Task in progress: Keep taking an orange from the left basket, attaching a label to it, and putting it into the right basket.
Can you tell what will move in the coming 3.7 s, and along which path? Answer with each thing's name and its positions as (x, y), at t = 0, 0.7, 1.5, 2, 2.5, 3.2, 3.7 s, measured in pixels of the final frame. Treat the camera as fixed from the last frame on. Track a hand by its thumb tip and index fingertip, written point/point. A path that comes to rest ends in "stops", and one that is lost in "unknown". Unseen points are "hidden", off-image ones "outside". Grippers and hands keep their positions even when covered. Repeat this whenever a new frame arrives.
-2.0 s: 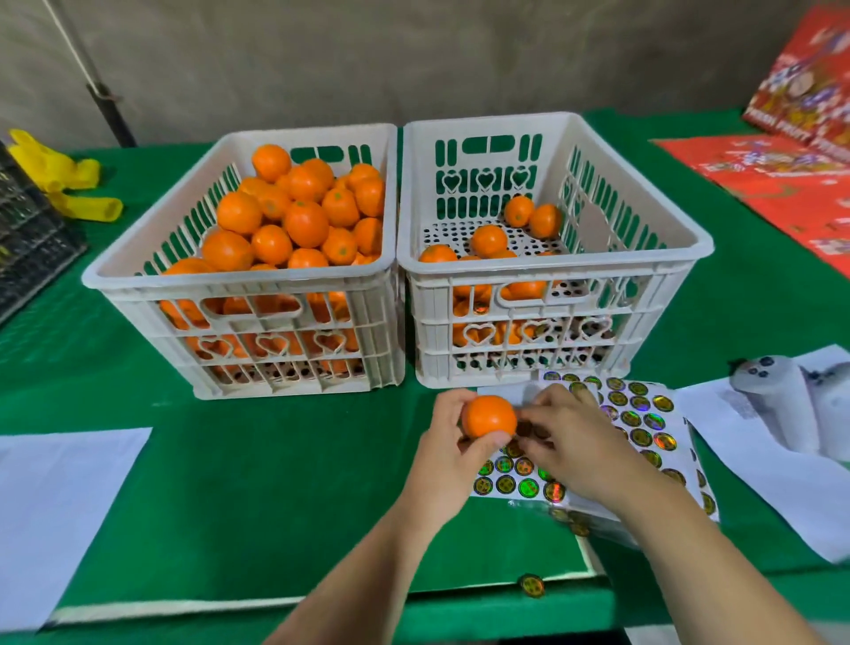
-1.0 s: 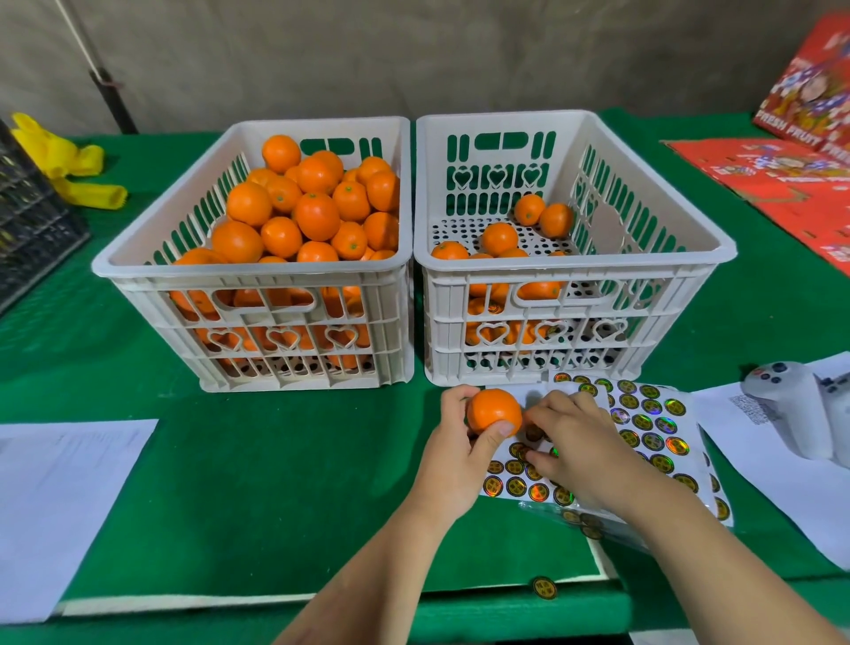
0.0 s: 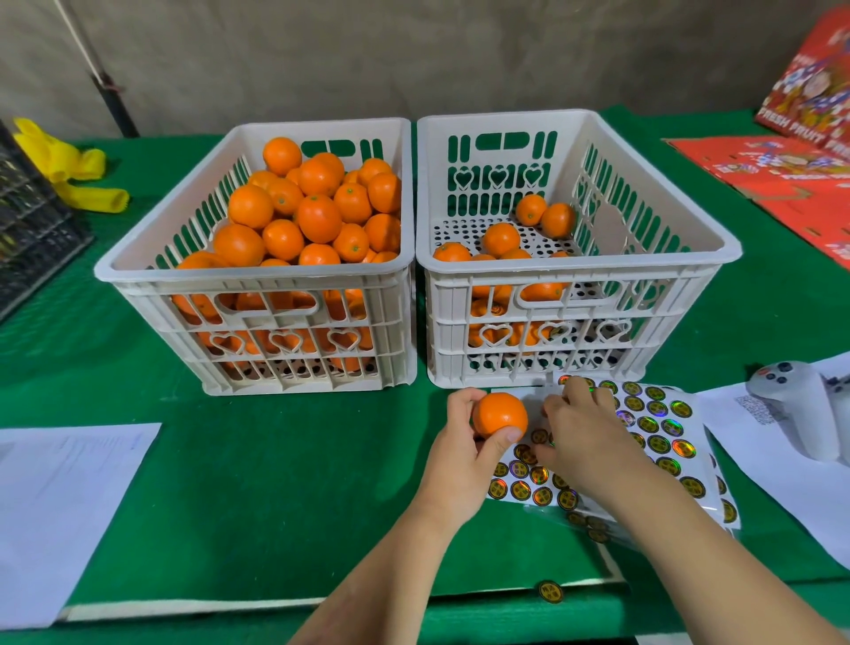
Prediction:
orange: (499, 416) (500, 416) (500, 416) (500, 416) (500, 416) (486, 407) (479, 405)
left hand: (522, 427)/(489, 400) (522, 431)/(490, 401) (524, 431)/(492, 401) (524, 431)/(492, 401) (524, 430)/(491, 399) (507, 417)/(474, 391) (498, 411)/(468, 383)
right hand: (529, 439)/(544, 411) (531, 439)/(535, 423) (544, 448)/(540, 434) (542, 447)/(544, 429) (536, 450)/(551, 434) (562, 439)/(563, 417) (571, 422)/(574, 421)

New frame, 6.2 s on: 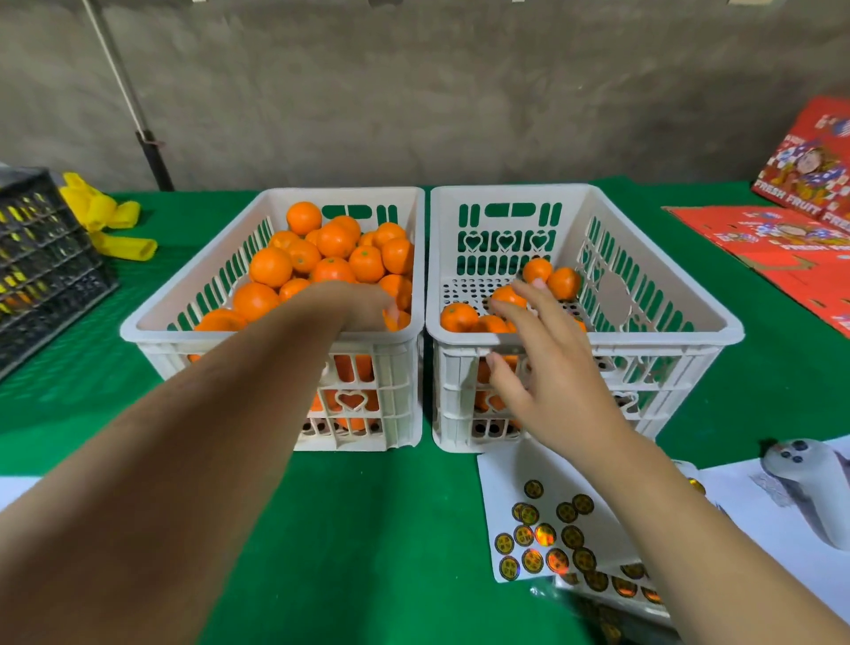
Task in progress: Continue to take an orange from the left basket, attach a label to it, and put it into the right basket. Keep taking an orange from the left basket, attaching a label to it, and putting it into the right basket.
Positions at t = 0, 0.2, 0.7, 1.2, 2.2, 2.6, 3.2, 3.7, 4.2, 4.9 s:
orange: (396, 321) (392, 262) (506, 488) (500, 489) (500, 491) (490, 486) (493, 414) hidden hidden hidden
orange: (332, 274) (332, 274) (332, 274) (332, 274) (332, 274) (332, 274) (332, 274) (332, 274) (344, 268) (520, 481)
round holographic sticker: hidden hidden hidden hidden (543, 477) (495, 486) (510, 419) hidden hidden hidden
left hand: (395, 323)/(379, 316) (416, 275)/(386, 224) (530, 514)/(510, 457) (522, 503)/(500, 453) (526, 503)/(498, 452) (507, 499)/(489, 452) (492, 429)/(477, 374) (388, 325)/(388, 305) (355, 284)/(346, 250) (543, 511)/(515, 448)
right hand: (492, 354)/(496, 305) (535, 411)/(535, 376) (528, 510)/(523, 488) (525, 512)/(530, 481) (543, 480)/(555, 486) (494, 486)/(512, 475) (489, 419)/(478, 364) (458, 320)/(481, 255) (452, 325)/(478, 270) (597, 460)/(598, 444)

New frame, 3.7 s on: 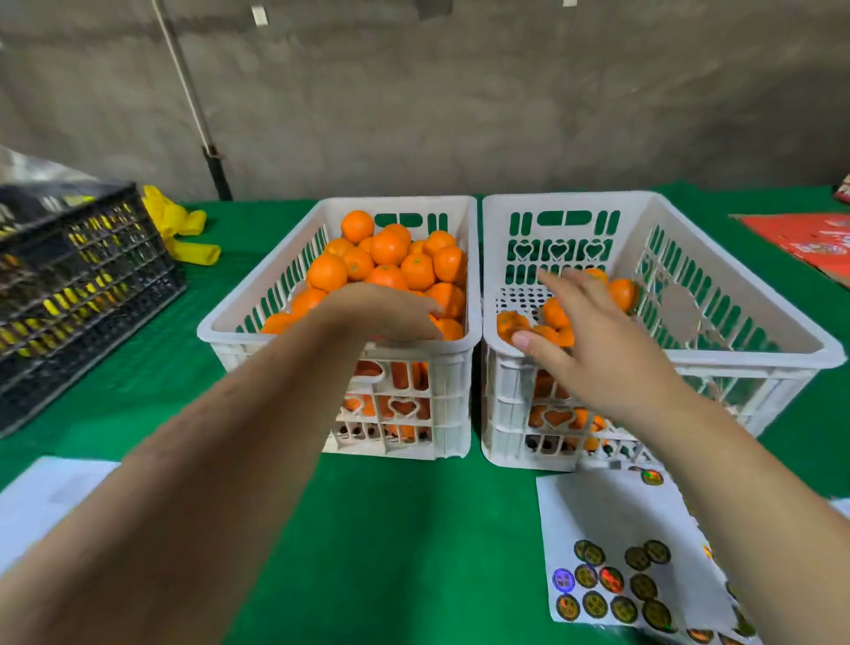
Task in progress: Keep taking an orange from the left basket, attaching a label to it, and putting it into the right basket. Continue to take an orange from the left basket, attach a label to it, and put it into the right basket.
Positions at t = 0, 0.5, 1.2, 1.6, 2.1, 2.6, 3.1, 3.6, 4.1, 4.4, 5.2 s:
orange: (386, 279) (399, 276) (580, 505) (580, 510) (584, 520) (585, 522) (582, 521) (578, 518) (578, 510) (630, 337) hidden
white sticker sheet: (620, 552) (620, 552) (620, 552) (620, 552) (636, 560) (639, 587) stops
round holographic sticker: (651, 476) (651, 476) (651, 476) (651, 476) (644, 472) (653, 455) (618, 472) (582, 490) hidden hidden hidden
left hand: (441, 334)/(441, 314) (408, 292)/(401, 259) (604, 537)/(573, 467) (601, 538)/(573, 472) (608, 546)/(579, 476) (609, 551)/(581, 480) (608, 549)/(579, 477) (603, 535)/(574, 471) (558, 501)/(558, 469) (499, 378)/(512, 367) unknown
right hand: (520, 333)/(543, 266) (514, 337)/(539, 282) (664, 486)/(664, 469) (627, 495)/(637, 468) (636, 474)/(677, 512) (645, 461)/(635, 467) (599, 496)/(599, 486) (600, 542)/(571, 488) (575, 545)/(571, 461) (601, 367)/(656, 269) (576, 314)/(570, 302)

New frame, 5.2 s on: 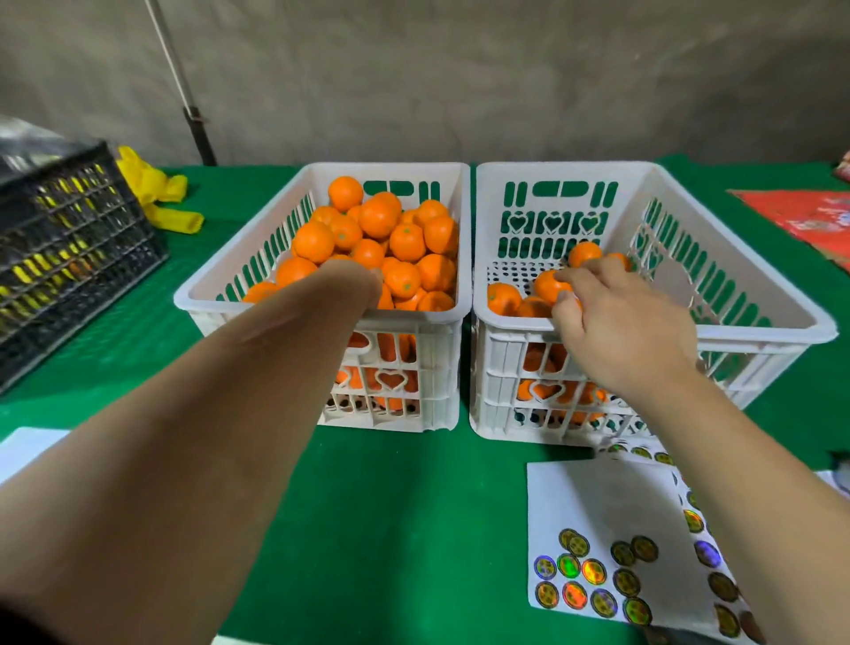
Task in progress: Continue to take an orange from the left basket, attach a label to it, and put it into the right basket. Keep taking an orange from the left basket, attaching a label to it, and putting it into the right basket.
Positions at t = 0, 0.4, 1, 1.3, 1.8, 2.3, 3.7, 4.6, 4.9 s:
orange: hidden hidden (560, 489) (575, 519) (574, 516) (572, 512) (550, 360) hidden hidden
round holographic sticker: (644, 548) (644, 548) (644, 548) (644, 548) (647, 560) (636, 500) hidden hidden hidden
right hand: (569, 285)/(563, 274) (569, 288)/(566, 281) (566, 312)/(563, 281) (615, 471)/(599, 428) (649, 563)/(628, 542) (647, 489)/(637, 487) (546, 403)/(569, 312) (518, 302)/(525, 277) (532, 341)/(531, 299)

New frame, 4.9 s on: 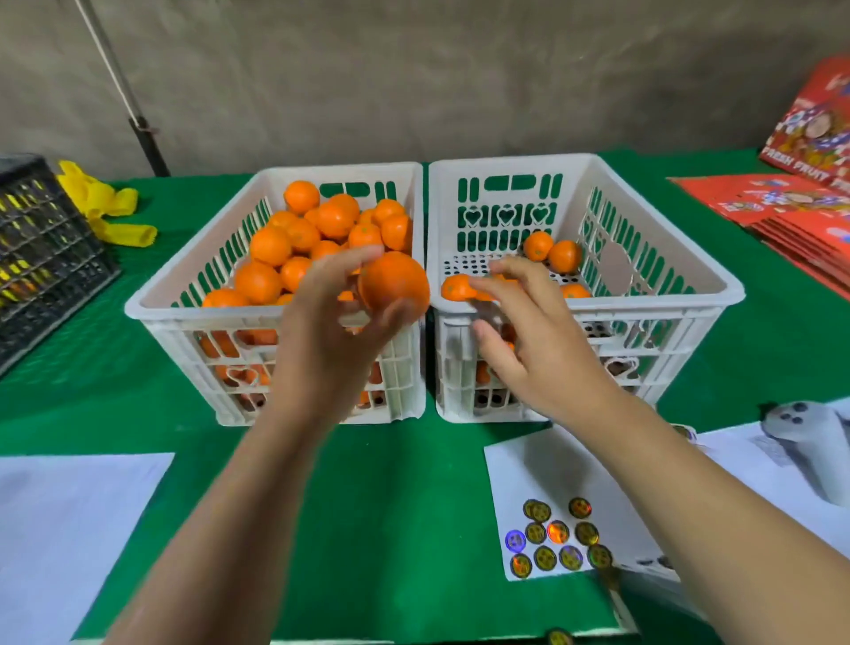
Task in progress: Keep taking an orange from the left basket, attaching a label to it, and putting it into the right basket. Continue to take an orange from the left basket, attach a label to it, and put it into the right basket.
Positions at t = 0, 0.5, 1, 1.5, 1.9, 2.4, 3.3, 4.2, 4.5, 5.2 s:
orange: (393, 286) (502, 467) (501, 466) (501, 467) (497, 464) (483, 452) hidden hidden hidden hidden
orange: (258, 282) (258, 282) (258, 282) (258, 282) (258, 282) (258, 282) hidden (385, 285) (506, 471) (492, 469)
round holographic sticker: hidden hidden hidden (542, 435) (510, 452) hidden hidden hidden hidden hidden
left hand: (411, 305)/(384, 250) (514, 482)/(503, 440) (516, 481)/(497, 437) (517, 484)/(498, 439) (513, 473)/(496, 433) (474, 433)/(470, 407) (292, 308)/(271, 254) (403, 306)/(367, 258) (521, 503)/(501, 438) (509, 491)/(481, 446)
right hand: (480, 323)/(477, 284) (532, 533)/(535, 496) (537, 517)/(545, 513) (555, 446)/(550, 448) (514, 491)/(507, 441) (468, 492)/(469, 407) (473, 274)/(484, 231) (475, 278)/(481, 253) (481, 332)/(481, 286) (510, 518)/(523, 496)

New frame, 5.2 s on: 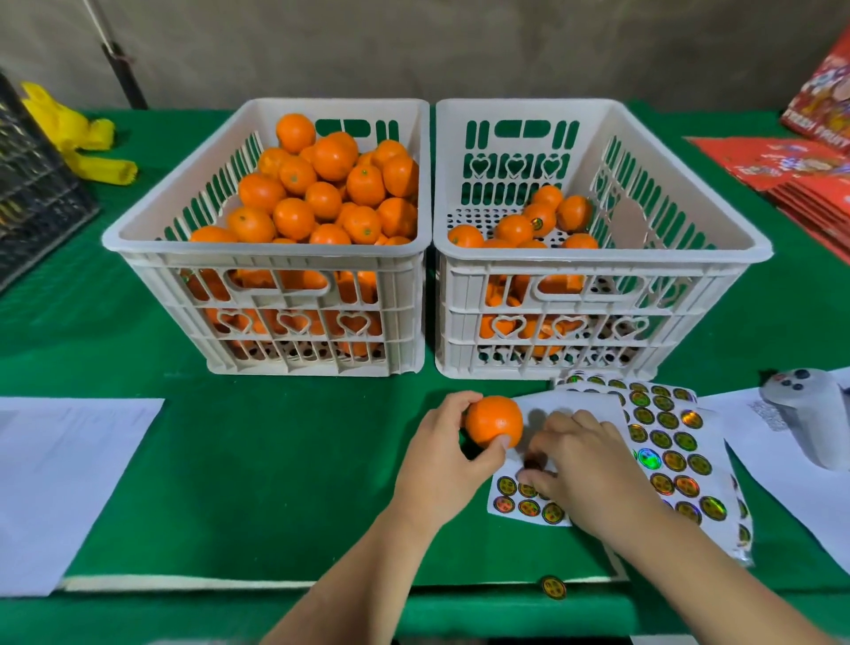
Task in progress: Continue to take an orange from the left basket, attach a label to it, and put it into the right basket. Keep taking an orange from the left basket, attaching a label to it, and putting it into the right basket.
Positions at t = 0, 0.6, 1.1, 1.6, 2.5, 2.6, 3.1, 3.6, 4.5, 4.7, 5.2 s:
orange: (493, 422) (493, 422) (477, 414) (475, 369) hidden hidden hidden hidden hidden hidden hidden
orange: hidden hidden hidden hidden hidden hidden (381, 179) (528, 427) stops
round holographic sticker: (534, 461) (526, 389) hidden hidden hidden hidden hidden hidden hidden hidden hidden
left hand: (509, 444)/(482, 400) (508, 443)/(482, 398) (471, 398)/(472, 387) (446, 346)/(463, 352) unknown
right hand: (508, 470)/(520, 450) (532, 402)/(530, 394) (480, 458)/(479, 376) (461, 414)/(470, 327) (497, 227)/(508, 194) (496, 227)/(505, 196) (495, 225)/(502, 197) (565, 443)/(565, 434) (561, 467)/(550, 455) (585, 498)/(571, 480) (562, 478)/(564, 461)

